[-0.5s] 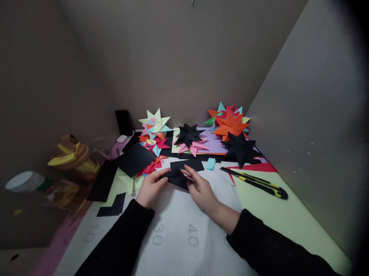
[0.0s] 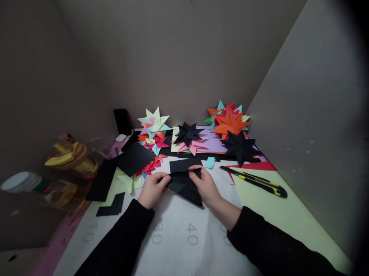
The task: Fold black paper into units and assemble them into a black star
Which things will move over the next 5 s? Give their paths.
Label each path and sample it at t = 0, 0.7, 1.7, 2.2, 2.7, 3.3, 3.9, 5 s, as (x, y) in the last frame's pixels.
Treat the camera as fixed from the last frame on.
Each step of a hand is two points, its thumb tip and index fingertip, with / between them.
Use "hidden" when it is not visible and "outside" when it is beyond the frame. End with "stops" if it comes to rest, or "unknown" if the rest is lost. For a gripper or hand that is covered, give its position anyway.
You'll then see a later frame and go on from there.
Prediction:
folded black paper unit: (183, 186) (179, 170) (176, 180) (178, 194) (185, 191) (181, 189) (182, 189) (178, 189)
left hand: (170, 177)/(171, 180) (161, 172)/(160, 183) (163, 179)/(169, 174) (169, 187)/(180, 184) (171, 184)/(177, 181) (175, 181)/(180, 181) (179, 190)/(180, 184) (175, 181)/(175, 183)
right hand: (190, 172)/(190, 168) (188, 175)/(190, 171) (185, 181)/(184, 172) (182, 186)/(178, 187) (185, 181)/(182, 183) (185, 181)/(184, 185) (186, 185)/(182, 186) (182, 186)/(180, 185)

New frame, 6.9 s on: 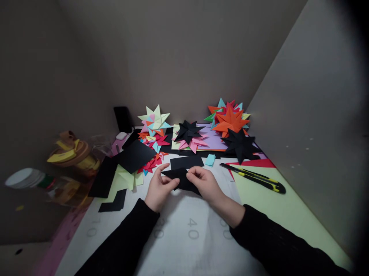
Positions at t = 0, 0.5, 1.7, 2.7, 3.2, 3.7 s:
folded black paper unit: (182, 179) (183, 177) (176, 190) (177, 181) (161, 169) (174, 196)
left hand: (179, 178)/(168, 165) (180, 183)/(167, 161) (181, 180)/(169, 169) (179, 177)/(178, 179) (160, 165)/(157, 173) (171, 173)/(167, 184)
right hand: (187, 174)/(190, 179) (188, 171)/(191, 177) (179, 183)/(185, 185) (179, 182)/(188, 189) stops

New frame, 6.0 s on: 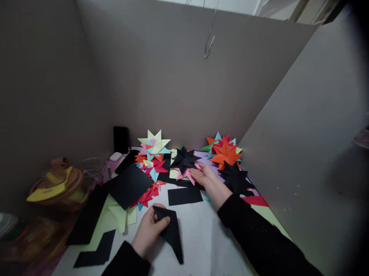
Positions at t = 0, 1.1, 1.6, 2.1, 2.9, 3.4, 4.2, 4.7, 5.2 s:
black origami star: (184, 159) (177, 158) hidden hidden (176, 156) (179, 155) (182, 154) (183, 154) (189, 184)
right hand: (196, 164)/(195, 163) (179, 160)/(180, 157) unknown

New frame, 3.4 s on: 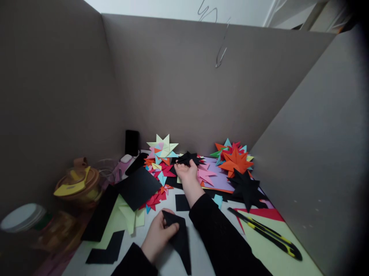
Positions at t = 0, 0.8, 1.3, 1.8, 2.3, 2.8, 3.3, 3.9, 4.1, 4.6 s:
folded black paper unit: (180, 236) (180, 236) (180, 237) (179, 233) (176, 223) (170, 217) (177, 225) stops
black origami star: (187, 159) (191, 159) (191, 159) (199, 191) (192, 225) (194, 217) (197, 217) (194, 228) (192, 228) (190, 232)
left hand: (182, 225)/(174, 219) (182, 224)/(174, 218) (182, 224)/(174, 220) (178, 218)/(177, 218) (178, 213)/(179, 208) (169, 208)/(168, 208) (177, 217)/(172, 214) (182, 223)/(172, 223) (181, 223)/(173, 220) (184, 224)/(175, 210)
right hand: (190, 160)/(185, 159) (202, 159)/(194, 158) (198, 164)/(196, 160) (203, 195)/(207, 193) (195, 230)/(189, 215) (200, 219)/(195, 211) (205, 220)/(198, 216) (198, 231)/(193, 231) (197, 232)/(193, 233) (195, 234)/(189, 229)

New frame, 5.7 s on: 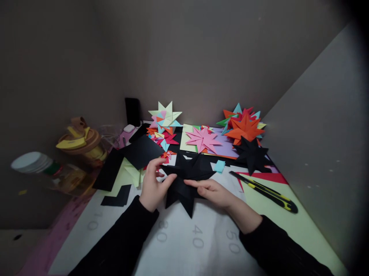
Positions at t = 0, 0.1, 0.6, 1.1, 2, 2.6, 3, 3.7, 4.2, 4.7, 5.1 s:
black origami star: (187, 181) (188, 181) (188, 179) (190, 179) (188, 181) (189, 181) (193, 176) (193, 176) (191, 176) stops
left hand: (174, 175)/(167, 163) (173, 175)/(173, 168) (169, 172)/(172, 174) (170, 175)/(171, 172) (169, 173)/(173, 167) (173, 179)/(174, 169) (166, 178)/(168, 173) (169, 178)/(176, 171) (170, 179)/(178, 173) (168, 175)/(171, 175) (170, 179)/(174, 174)
right hand: (196, 189)/(184, 183) (196, 190)/(184, 183) (195, 190)/(185, 183) (197, 189)/(185, 184) (196, 192)/(184, 186) (195, 195)/(183, 187) stops

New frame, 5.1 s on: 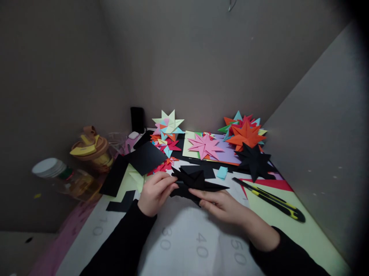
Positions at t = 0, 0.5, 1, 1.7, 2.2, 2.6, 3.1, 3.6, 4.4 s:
black origami star: (193, 183) (190, 185) (191, 183) (191, 186) (190, 187) (191, 186) (191, 190) (190, 188) (193, 175)
left hand: (174, 184)/(178, 179) (170, 179)/(172, 178) (165, 172)/(167, 171) (175, 181)/(178, 179) (171, 177)/(170, 179) (172, 177)/(169, 177) (172, 175)/(167, 171) (182, 183)/(182, 176) (171, 170)/(175, 170)
right hand: (201, 202)/(188, 191) (202, 203)/(189, 186) (206, 199)/(190, 184) (203, 202)/(189, 187) (204, 203)/(189, 188) (204, 201)/(190, 186) (205, 197)/(190, 186) (211, 189)/(191, 179) (210, 178)/(194, 176)

